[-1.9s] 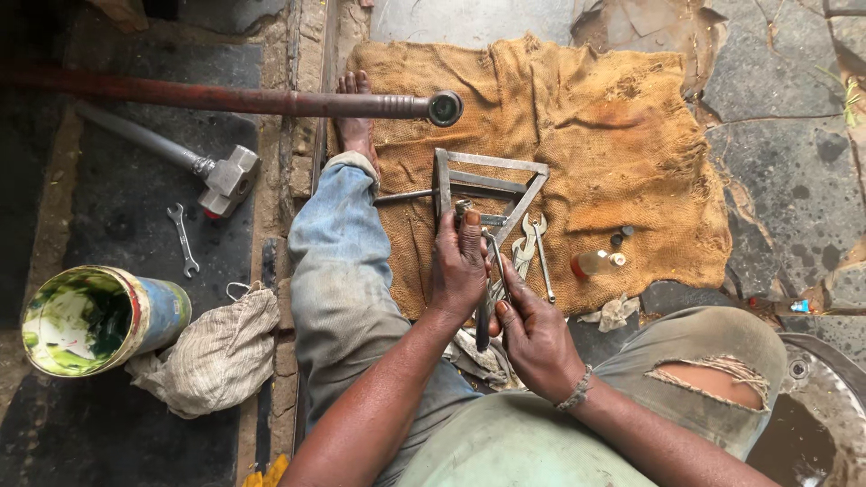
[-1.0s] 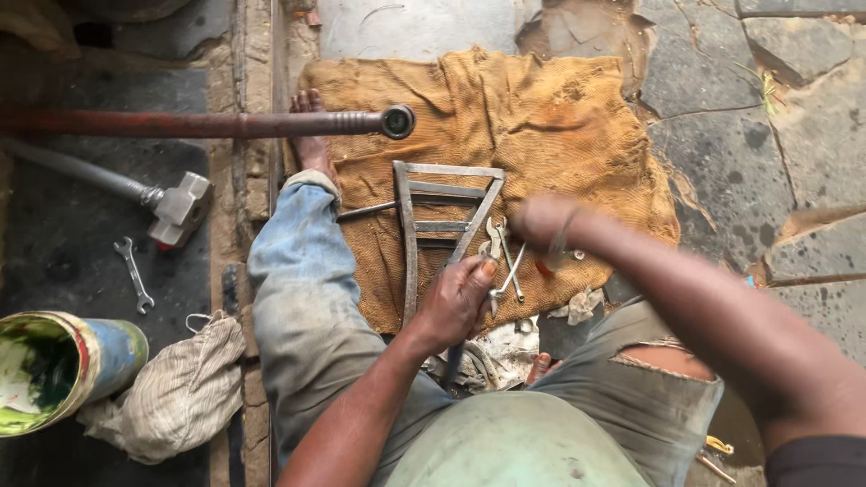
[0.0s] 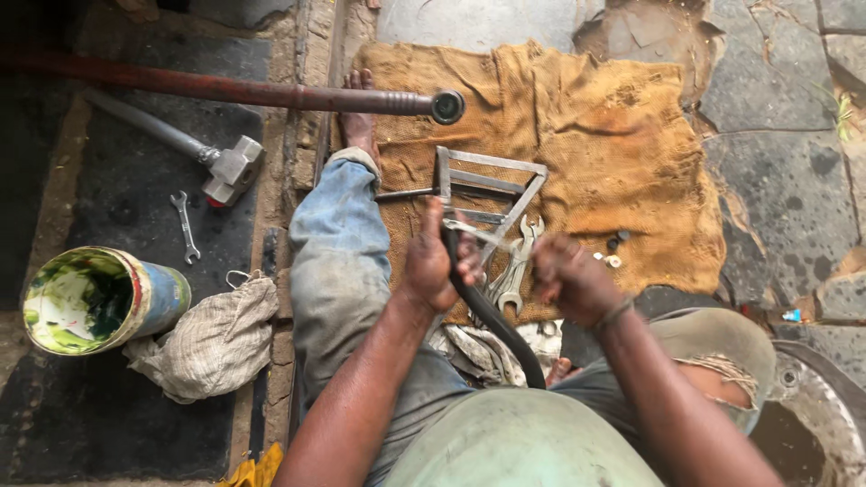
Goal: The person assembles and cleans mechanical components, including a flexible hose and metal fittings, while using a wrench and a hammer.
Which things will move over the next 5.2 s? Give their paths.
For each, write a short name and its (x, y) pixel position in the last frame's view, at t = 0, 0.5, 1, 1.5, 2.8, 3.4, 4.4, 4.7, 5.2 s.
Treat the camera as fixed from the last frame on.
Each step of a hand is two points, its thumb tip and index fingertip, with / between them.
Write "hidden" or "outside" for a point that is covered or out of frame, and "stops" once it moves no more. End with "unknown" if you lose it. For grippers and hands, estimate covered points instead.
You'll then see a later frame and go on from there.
black rubber hose with metal fitting: (487, 311) (514, 342) (487, 290) (496, 266) (478, 268) (478, 274) (472, 277) (473, 279) (488, 306)
long offset ring spanner: (490, 239) (481, 241) (473, 243) (493, 206) (470, 179) (462, 185) (437, 313) hidden hidden
left hand: (427, 201)/(460, 226) (440, 200)/(463, 226) (405, 194)/(432, 216) (444, 210)/(442, 204) (390, 198)/(416, 201) (384, 197)/(411, 199) (387, 190)/(417, 205) (394, 195)/(422, 211) (411, 207)/(445, 223)
right hand: (539, 253)/(535, 253) (425, 262)/(410, 249) (505, 305)/(509, 264) (515, 308)/(495, 307) (524, 354)/(542, 350) (526, 342)/(535, 344) (535, 329)/(532, 338) (532, 330)/(531, 348) (531, 363)/(543, 366)

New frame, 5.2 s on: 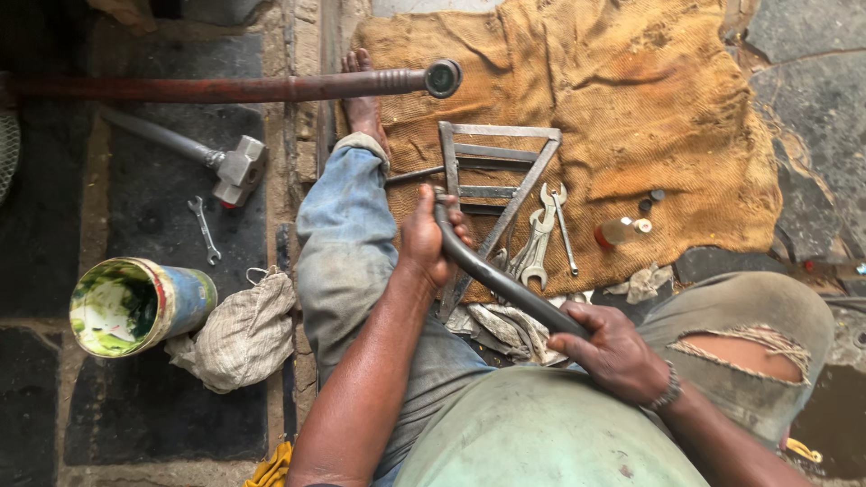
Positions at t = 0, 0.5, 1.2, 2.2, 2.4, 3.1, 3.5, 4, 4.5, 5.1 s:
black rubber hose with metal fitting: (501, 284) (485, 324) (460, 278) (514, 300) (506, 306) (518, 308) (515, 315) (498, 307) (439, 310) (399, 307)
left hand: (417, 187)/(455, 201) (464, 196)/(507, 223) (377, 186)/(386, 183) (365, 250)/(378, 231) (369, 257)/(379, 244) (376, 252)/(387, 261) (376, 260)/(383, 270) (398, 274)/(407, 252) (370, 292)/(340, 257) (392, 332)/(362, 306)
right hand: (546, 342)/(560, 344) (523, 403)/(555, 377) (534, 349)/(553, 349) (597, 348)/(611, 337) (575, 356)/(594, 348) (599, 327)/(607, 319) (586, 338)/(597, 331) (571, 352)/(588, 349) (533, 341)/(525, 346) (401, 274)/(395, 272)

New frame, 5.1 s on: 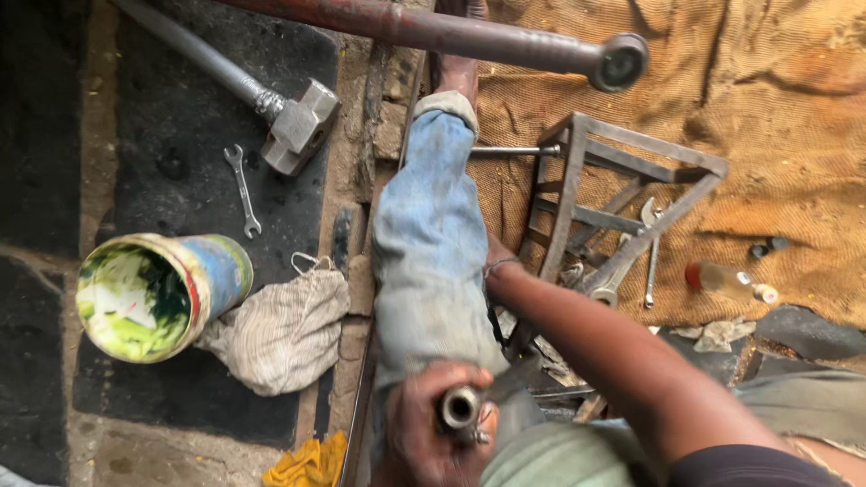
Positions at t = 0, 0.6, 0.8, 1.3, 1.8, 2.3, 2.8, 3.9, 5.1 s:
black rubber hose with metal fitting: (503, 384) (503, 385) (519, 386) (690, 450) (643, 395) (643, 384) (643, 381) (653, 377) (634, 411)
left hand: (486, 411)/(456, 375) (493, 405)/(461, 357) (511, 370)/(491, 332) (721, 413)/(727, 353) (647, 305)/(663, 308) (677, 321)/(662, 305) (673, 323)/(656, 306) (581, 278)/(604, 287) (618, 262)/(613, 292)
right hand: (458, 261)/(450, 253) (475, 289)/(475, 287) (547, 292)/(544, 290) (734, 422)/(724, 438) (728, 399)/(688, 414) (732, 402)/(714, 430) (730, 408)/(709, 438) outside (755, 318)/(721, 323)

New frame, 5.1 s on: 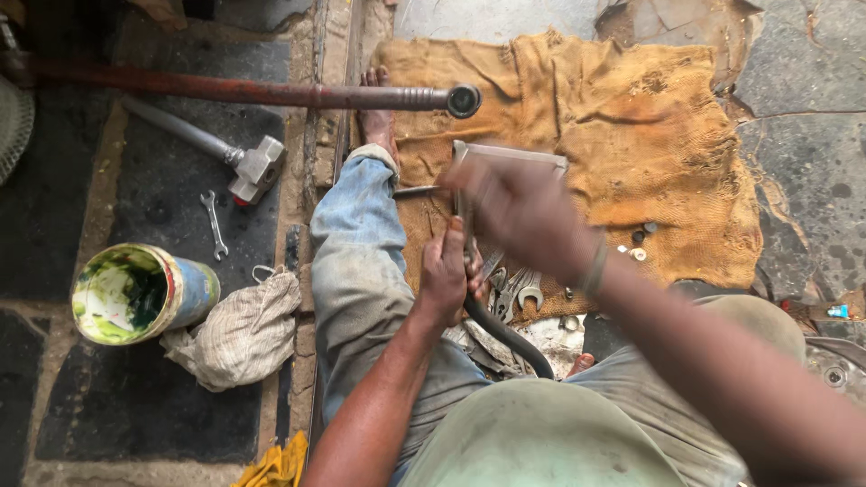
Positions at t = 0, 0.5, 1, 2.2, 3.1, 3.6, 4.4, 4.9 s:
black rubber hose with metal fitting: (495, 327) (492, 312) (515, 334) (479, 311) (455, 258) (502, 334) (489, 311) (503, 331)
long offset ring spanner: (467, 216) (483, 280) hidden (464, 303) (459, 269) (494, 264) (501, 287) (496, 282)
left hand: (452, 220)/(467, 250) (410, 214)/(443, 240) (444, 222)/(462, 247) (433, 213)/(455, 242) (436, 211)/(457, 242) (447, 211)/(470, 247) (441, 210)/(459, 238) (442, 211)/(470, 245)
right hand: (461, 193)/(455, 203) (539, 328)/(539, 324) (404, 193)/(397, 184) (455, 376)/(460, 365) (423, 339)/(426, 322) (552, 277)/(547, 275) (527, 357)/(513, 350) (529, 319)/(523, 312)

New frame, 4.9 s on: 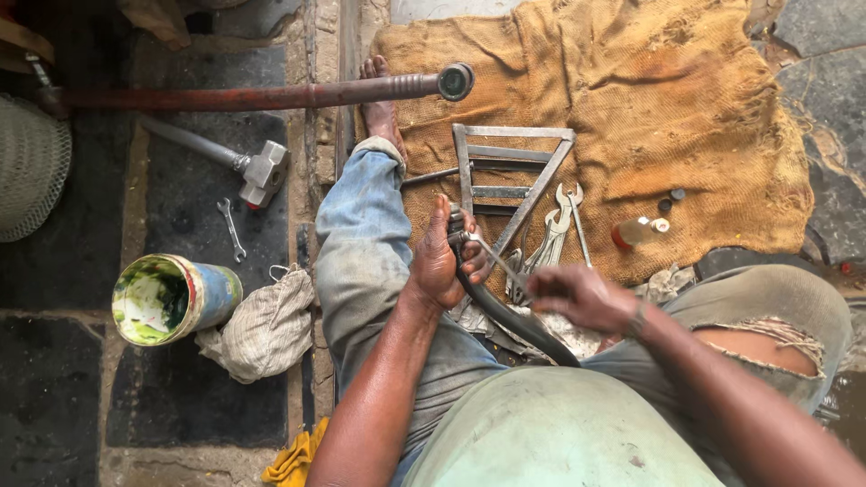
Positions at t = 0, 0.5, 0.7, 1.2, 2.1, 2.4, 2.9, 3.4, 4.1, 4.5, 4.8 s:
black rubber hose with metal fitting: (506, 317) (513, 313) (511, 303) (519, 293) (536, 276) (537, 281) (527, 286) (522, 275) (522, 264) (439, 316) (425, 342)
long offset ring spanner: (503, 265) (496, 203) (504, 175) (567, 181) (559, 256) (556, 261) (548, 270) hidden hidden (464, 336) (441, 311)
off-white cloth rag: (265, 329) (265, 329) (265, 329) (265, 329) (265, 329) (265, 329) (265, 329) (265, 329) (278, 327) (376, 281) (344, 302)
left hand: (435, 199)/(468, 231) (446, 201)/(478, 229) (441, 203)/(479, 222) (448, 208)/(490, 210) (516, 254)/(532, 240) (517, 258)/(531, 240) (483, 230)/(505, 220) (470, 221)/(473, 201) (265, 332)/(250, 322) (366, 258)/(369, 247) (291, 300)/(332, 273)
right hand: (539, 301)/(534, 295) (505, 159)/(498, 154) (505, 196)/(490, 183) (547, 192)/(543, 206) (540, 281)/(535, 282) (531, 289)/(534, 286) (515, 298)/(523, 292) (526, 300)/(527, 293) (522, 290)/(533, 288) (469, 334)/(468, 315) (440, 365)/(451, 351)

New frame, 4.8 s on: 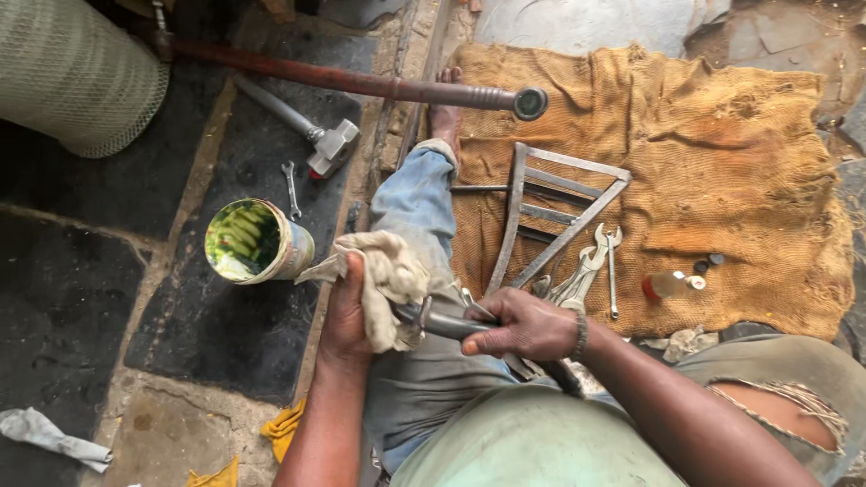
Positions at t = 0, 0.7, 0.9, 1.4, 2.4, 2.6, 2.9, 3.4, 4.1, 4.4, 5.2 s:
black rubber hose with metal fitting: (457, 327) (527, 299) (531, 299) (497, 285) (511, 218) (519, 228) (523, 225) (502, 206) (494, 218) (518, 212) (577, 243)
long offset ring spanner: (474, 304) (553, 292) (555, 290) hidden hidden hidden hidden hidden hidden hidden hidden
off-white cloth rag: (384, 277) (319, 298) (286, 307) stops
left hand: (349, 258)/(388, 243) (335, 283)/(311, 261) (449, 257)/(455, 233) (492, 227)/(500, 220) (507, 160)/(500, 157) (506, 167)/(505, 166) (522, 184)/(528, 187) (511, 197)/(506, 194) (501, 189)/(502, 197) (529, 176)/(532, 179) (590, 262)/(586, 238)
right hand: (464, 354)/(474, 345) (544, 334)/(554, 325) (544, 334)/(561, 327) (595, 267)/(591, 264) (554, 272)/(545, 283) (544, 262)/(528, 278) (560, 266)/(548, 272) (567, 300)/(577, 295) (561, 292)/(577, 286) (601, 233)/(600, 245) (630, 193)/(611, 194)

